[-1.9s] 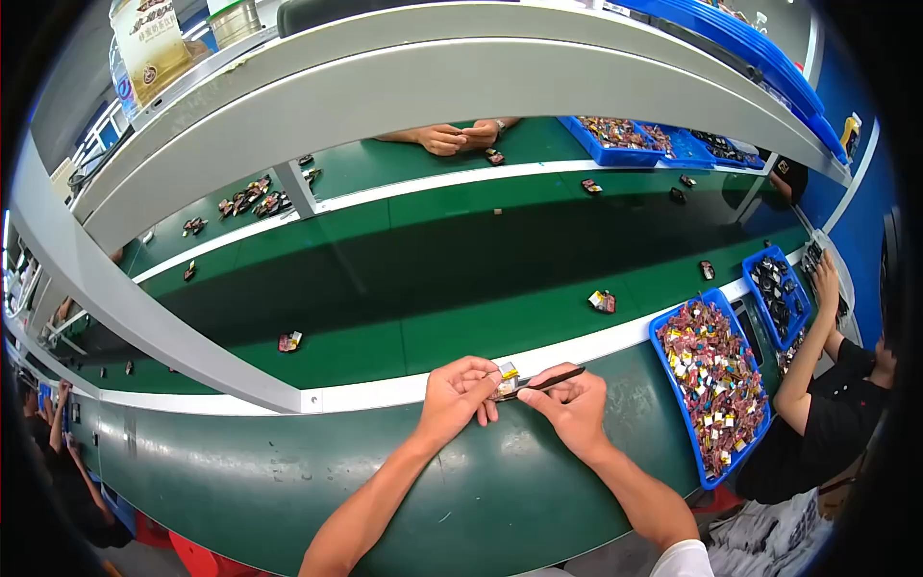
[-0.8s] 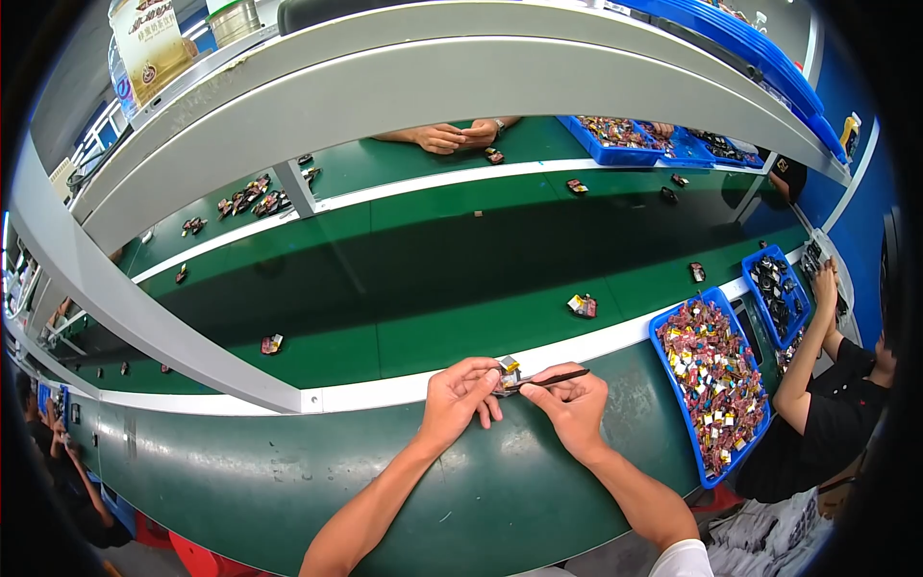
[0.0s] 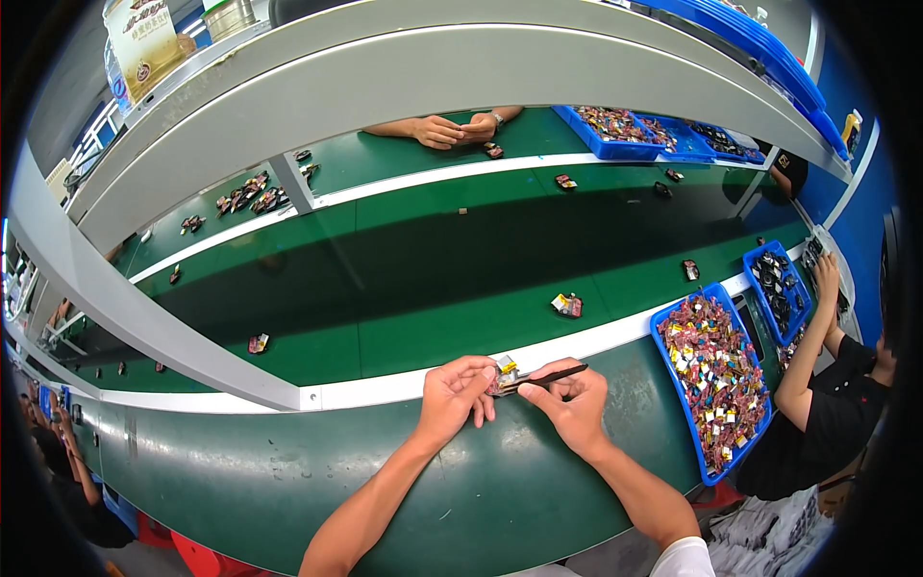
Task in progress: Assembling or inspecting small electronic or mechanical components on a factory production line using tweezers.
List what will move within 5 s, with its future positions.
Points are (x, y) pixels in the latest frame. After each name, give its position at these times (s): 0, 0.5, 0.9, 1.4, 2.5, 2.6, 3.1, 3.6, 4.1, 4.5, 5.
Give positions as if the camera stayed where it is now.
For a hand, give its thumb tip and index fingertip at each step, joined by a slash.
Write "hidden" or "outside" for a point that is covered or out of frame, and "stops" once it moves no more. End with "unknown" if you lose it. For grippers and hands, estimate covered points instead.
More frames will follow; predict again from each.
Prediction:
black tweezers: (551, 376) (547, 387) (544, 402) (548, 407) (603, 350) (603, 350) (600, 351) (589, 362) (593, 362) stops
small black electronic module with battery: (503, 375) (503, 375) (510, 376) (519, 386) (441, 328) stops
small black electronic module with battery: (567, 306) (567, 306) (567, 306) (567, 306) (567, 306) (603, 315) (584, 312) (631, 363) (637, 347) (655, 340) (657, 339)
left hand: (490, 371)/(500, 369) (490, 370)/(500, 367) (496, 370)/(503, 366) (509, 381)/(509, 372) (523, 326)/(515, 331) (516, 317)/(507, 320) (510, 306)/(503, 311) (524, 351)/(523, 360) (532, 349)/(531, 358) (546, 354)/(543, 357) (539, 351)/(537, 356)
right hand: (524, 387)/(535, 379) (522, 393)/(532, 388) (523, 400)/(524, 400) (529, 402)/(528, 404) (584, 350)/(592, 345) (584, 351)/(592, 343) (580, 353)/(588, 349) (564, 373)/(573, 363) (570, 371)/(581, 360) stops

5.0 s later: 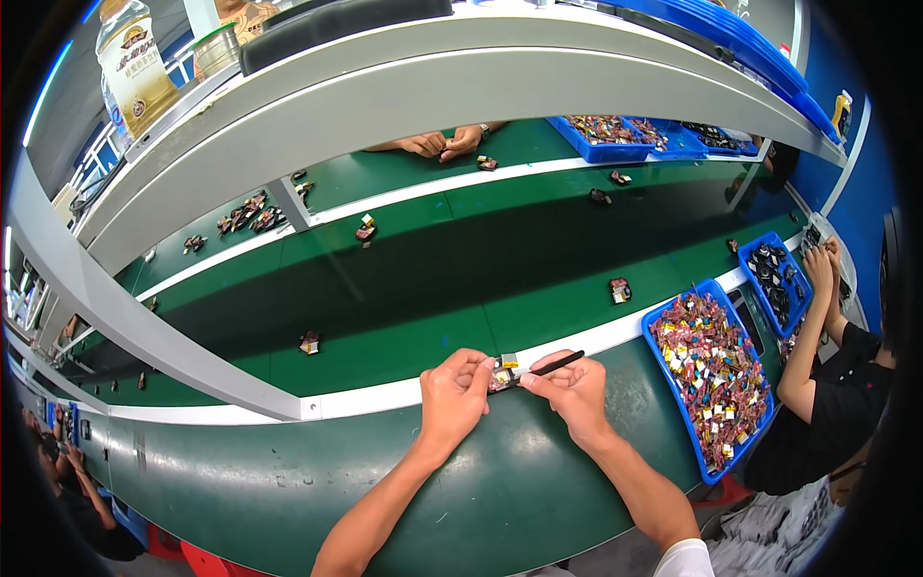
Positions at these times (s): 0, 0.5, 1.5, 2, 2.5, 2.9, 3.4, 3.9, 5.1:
black tweezers: (549, 366) (553, 364) (570, 361) (570, 364) (575, 361) (576, 359) (575, 368) (576, 372) (574, 383)
small black electronic module with battery: (502, 375) (503, 369) (524, 373) (530, 372) (539, 367) (543, 364) (545, 357) (554, 356) (556, 356)
left hand: (490, 361)/(490, 366) (492, 360)/(491, 367) (503, 357)/(510, 366) (510, 359)/(518, 364) (517, 360)/(525, 358) (521, 360)/(526, 359) (517, 353)/(522, 352) (524, 353)/(530, 354) (532, 362)/(529, 357)
right hand: (527, 379)/(534, 369) (532, 372)/(540, 366) (541, 373)/(550, 365) (541, 378)/(550, 370) (546, 374)/(555, 366) (548, 373)/(559, 363) (549, 378)/(559, 370) (554, 377)/(561, 373) (552, 382)/(556, 380)

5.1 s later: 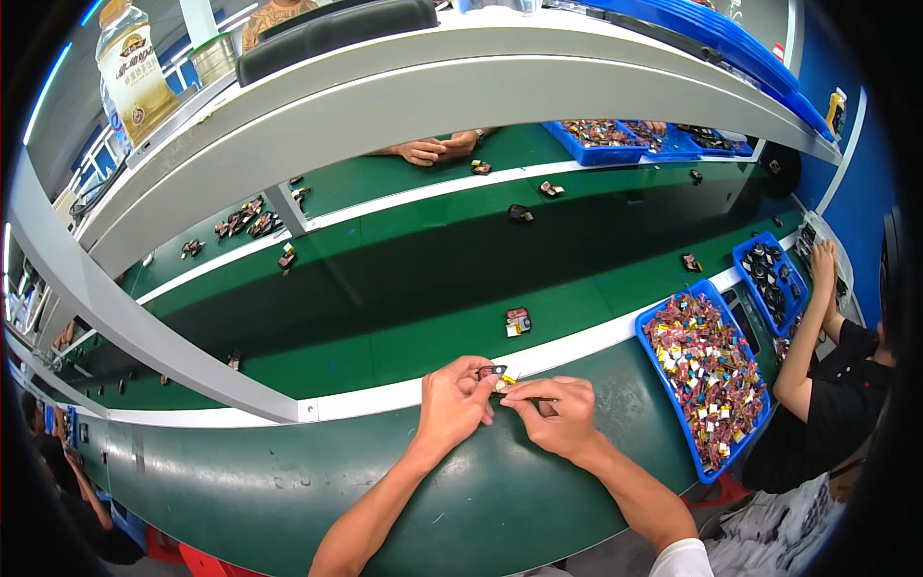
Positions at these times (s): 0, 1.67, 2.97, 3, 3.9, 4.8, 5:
black tweezers: (535, 400) (550, 362) (569, 365) (569, 366) (579, 362) (575, 371) (576, 371)
small black electronic module with battery: (498, 379) (350, 349) stops
small black electronic module with battery: (518, 322) (474, 339) (525, 367) (525, 367) (536, 375) stops
left hand: (497, 377)/(495, 372) (468, 330)/(465, 331) (515, 365)/(513, 361) (515, 365)/(513, 361) (523, 366)/(530, 360) stops
right hand: (513, 398)/(516, 396) (533, 366)/(543, 370) (548, 374)/(556, 366) (548, 375)/(556, 365) (554, 375)/(563, 366) (551, 379)/(558, 372) (551, 379)/(559, 372)

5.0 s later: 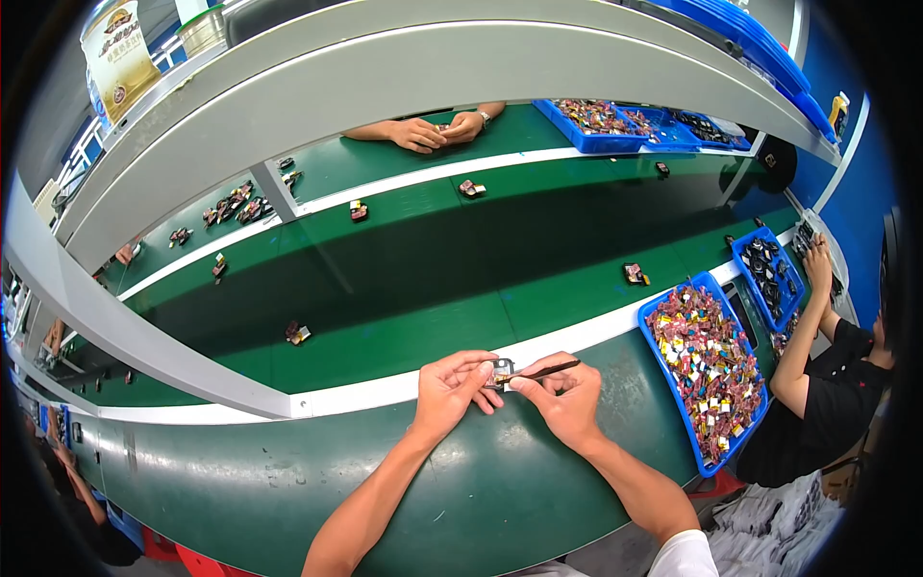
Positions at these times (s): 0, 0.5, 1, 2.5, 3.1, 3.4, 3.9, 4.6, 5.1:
black tweezers: (545, 372) (542, 373) (541, 376) (504, 388) (507, 383) (507, 382) (513, 375) stops
small black electronic module with battery: (500, 374) (501, 373) (501, 371) (478, 364) (430, 332) (365, 307) (368, 317) (365, 319) (353, 324)
left hand: (489, 365)/(498, 356) (489, 366)/(499, 358) (488, 362)/(498, 357) (471, 364)/(472, 360) (421, 327)/(420, 321) (363, 303)/(363, 295) (364, 311)/(360, 303) (351, 312)/(340, 294) (364, 312)/(364, 315)
right hand: (518, 379)/(526, 373) (519, 380)/(527, 373) (518, 382)/(527, 382) (496, 390)/(494, 384) (495, 382)/(501, 373) (494, 380)/(501, 373) (500, 377)/(508, 369) stops

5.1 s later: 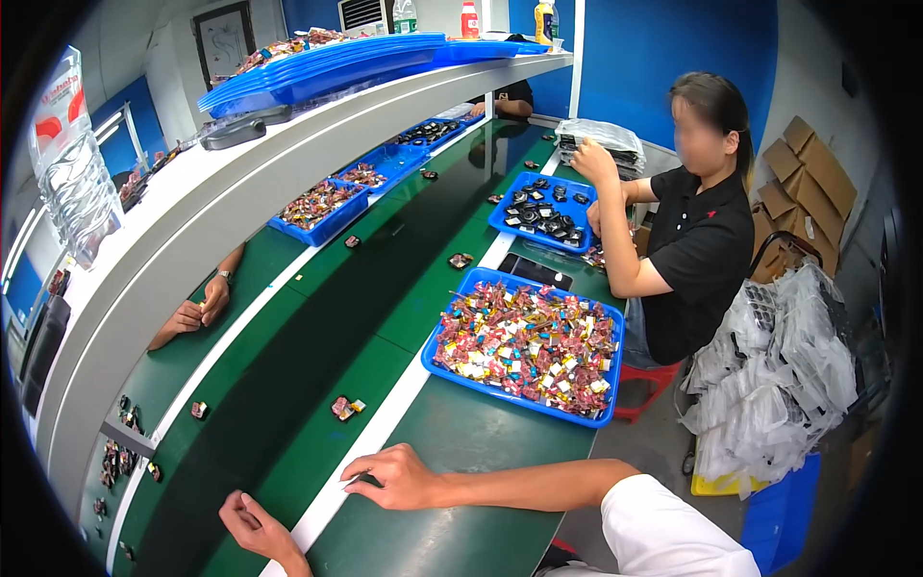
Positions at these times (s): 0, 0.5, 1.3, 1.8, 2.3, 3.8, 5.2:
black tweezers: (362, 479) (367, 490) (371, 480) (369, 455) (371, 440) (382, 420) (376, 428)
small black electronic module with battery: (229, 534) (209, 564) stops
small black electronic module with battery: (346, 408) (346, 408) (346, 408) (346, 408) (314, 441) (304, 483) (328, 485)
left hand: (242, 499)/(244, 501) (266, 495)/(280, 523) (270, 488)/(282, 515) (273, 473)/(272, 466) (327, 429)/(319, 431) (325, 480)/(332, 483) (325, 484)/(330, 488)
right hand: (351, 486)/(349, 477) (356, 493)/(355, 485) (361, 483)/(359, 477) (363, 460)/(360, 452) (365, 454)/(406, 458) (369, 431)/(374, 424) (364, 440)/(367, 432)

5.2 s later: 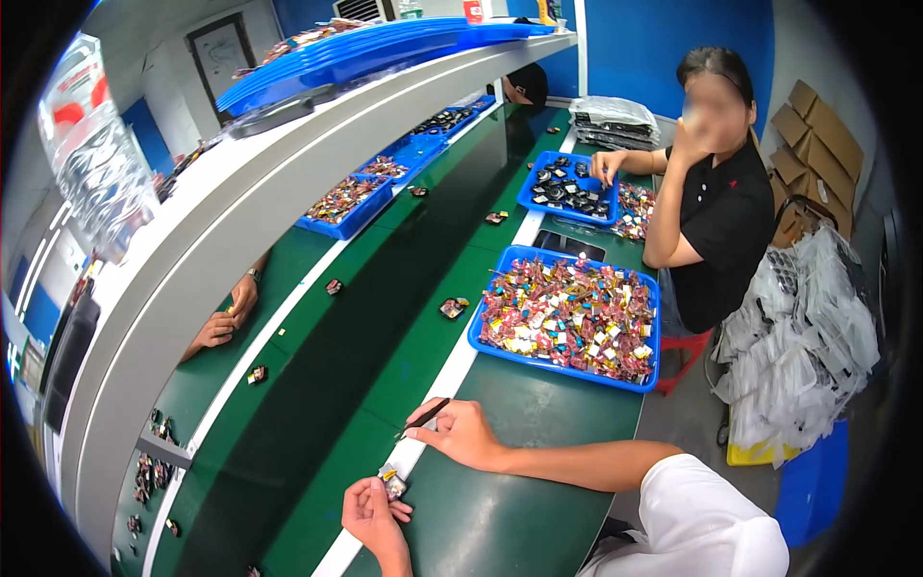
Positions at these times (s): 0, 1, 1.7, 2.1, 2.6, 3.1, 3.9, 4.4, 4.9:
black tweezers: (424, 417) (448, 397) (447, 436) (445, 436) (444, 431) (448, 437) (449, 447) (447, 450) (448, 455)
small black electronic module with battery: (391, 482) (407, 459) (409, 461) (414, 459) stops
left hand: (372, 481)/(378, 484) (398, 467)/(395, 458) (397, 468)/(392, 459) (402, 465)/(398, 457) (410, 465)/(404, 456) (396, 467)/(401, 456) stops
right hand: (412, 430)/(414, 422) (440, 407)/(445, 394) (435, 455)/(438, 444) (432, 455)/(434, 444) (436, 451)/(435, 441) (433, 456)/(436, 448) (433, 463)/(437, 457) (431, 466)/(432, 456) (432, 468)/(434, 464)

